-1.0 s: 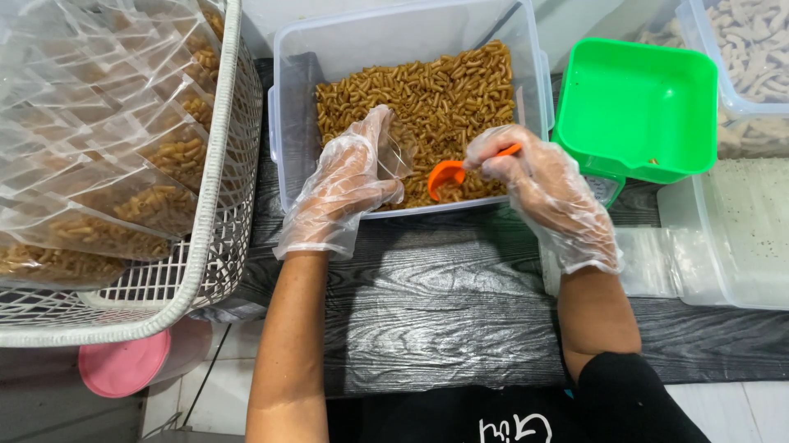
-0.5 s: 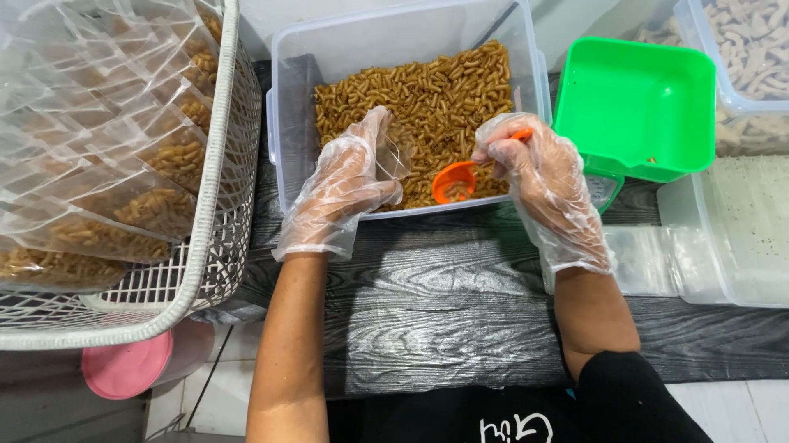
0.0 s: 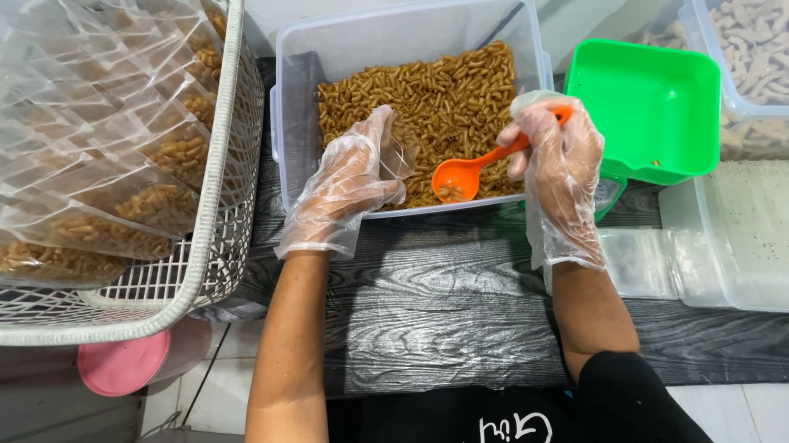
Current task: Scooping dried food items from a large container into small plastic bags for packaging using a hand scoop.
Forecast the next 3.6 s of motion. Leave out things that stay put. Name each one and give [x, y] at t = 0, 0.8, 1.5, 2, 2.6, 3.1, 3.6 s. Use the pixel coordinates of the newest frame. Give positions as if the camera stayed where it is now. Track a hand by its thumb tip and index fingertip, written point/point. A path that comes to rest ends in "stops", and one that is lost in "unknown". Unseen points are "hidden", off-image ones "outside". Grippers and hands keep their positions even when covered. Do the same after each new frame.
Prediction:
orange plastic scoop: [476, 166] [428, 129] [425, 173] [461, 169] [481, 160] [468, 163] [435, 130]
left hand: [407, 183]/[390, 110] [422, 173]/[385, 114] [403, 195]/[388, 111] [406, 184]/[385, 109] [404, 188]/[387, 112] [408, 183]/[387, 109] [409, 183]/[388, 112]
right hand: [531, 106]/[526, 119] [437, 195]/[434, 178] [451, 169]/[447, 168] [494, 161]/[488, 145] [516, 132]/[519, 123] [521, 109]/[519, 106] [474, 162]/[469, 156]

